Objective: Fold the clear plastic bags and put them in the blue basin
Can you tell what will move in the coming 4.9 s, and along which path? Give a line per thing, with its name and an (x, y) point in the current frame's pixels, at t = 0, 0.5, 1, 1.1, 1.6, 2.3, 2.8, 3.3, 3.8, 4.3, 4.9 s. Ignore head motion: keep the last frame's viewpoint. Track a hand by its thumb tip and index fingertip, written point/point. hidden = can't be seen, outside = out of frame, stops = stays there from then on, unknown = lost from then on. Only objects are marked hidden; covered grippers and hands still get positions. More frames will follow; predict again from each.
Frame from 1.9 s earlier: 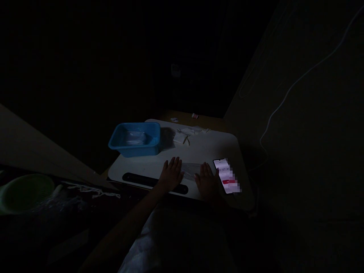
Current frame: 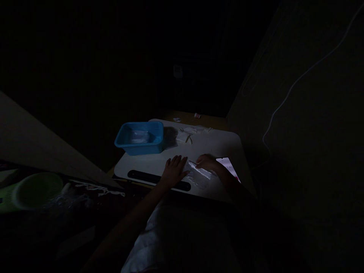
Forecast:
clear plastic bag: (196, 173) (193, 166) (195, 163) (194, 162) (193, 163) (192, 167) (191, 167) (191, 165) (192, 163) (191, 164) (190, 169)
left hand: (188, 172)/(187, 158) (181, 154)/(183, 152) (191, 159)/(190, 158) (191, 159)/(188, 152) (191, 162)/(190, 162) (186, 162)/(187, 163) (185, 164)/(191, 159) (188, 161)/(188, 163) (189, 166)/(191, 162) (188, 162)/(189, 162) (185, 164)/(186, 168)
right hand: (196, 168)/(196, 166) (196, 161)/(195, 165) (200, 157)/(196, 159) (200, 157)/(196, 158) (196, 163)/(196, 165) (198, 164)/(197, 166) (199, 164)/(196, 164) unknown

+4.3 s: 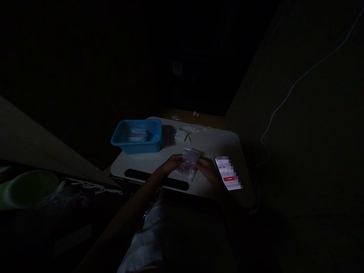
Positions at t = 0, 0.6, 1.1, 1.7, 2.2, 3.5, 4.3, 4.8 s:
left hand: (187, 161)/(188, 161) (184, 164)/(185, 167) (182, 158)/(187, 152) (187, 173)/(189, 160) (186, 172)/(187, 160) (200, 174)/(196, 162) (191, 168)/(190, 160) (191, 169)/(190, 160)
right hand: (194, 163)/(192, 164) (197, 162)/(195, 160) (195, 163)/(194, 157) (188, 171)/(189, 159) (185, 172)/(187, 161) (182, 178)/(183, 164) (183, 176)/(186, 160) unknown

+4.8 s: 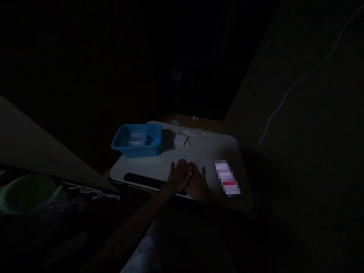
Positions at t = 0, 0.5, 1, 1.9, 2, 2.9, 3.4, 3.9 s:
left hand: (191, 173)/(189, 164) (188, 172)/(187, 163) (186, 170)/(186, 162) (181, 169)/(181, 159) (181, 169)/(181, 159) unknown

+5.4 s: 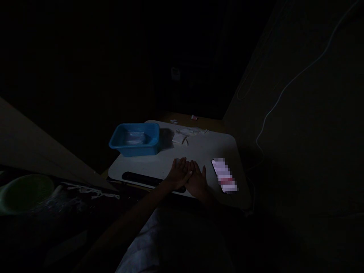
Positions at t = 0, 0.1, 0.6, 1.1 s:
left hand: (191, 172)/(189, 163) (191, 172)/(189, 163) (185, 168)/(185, 159) unknown

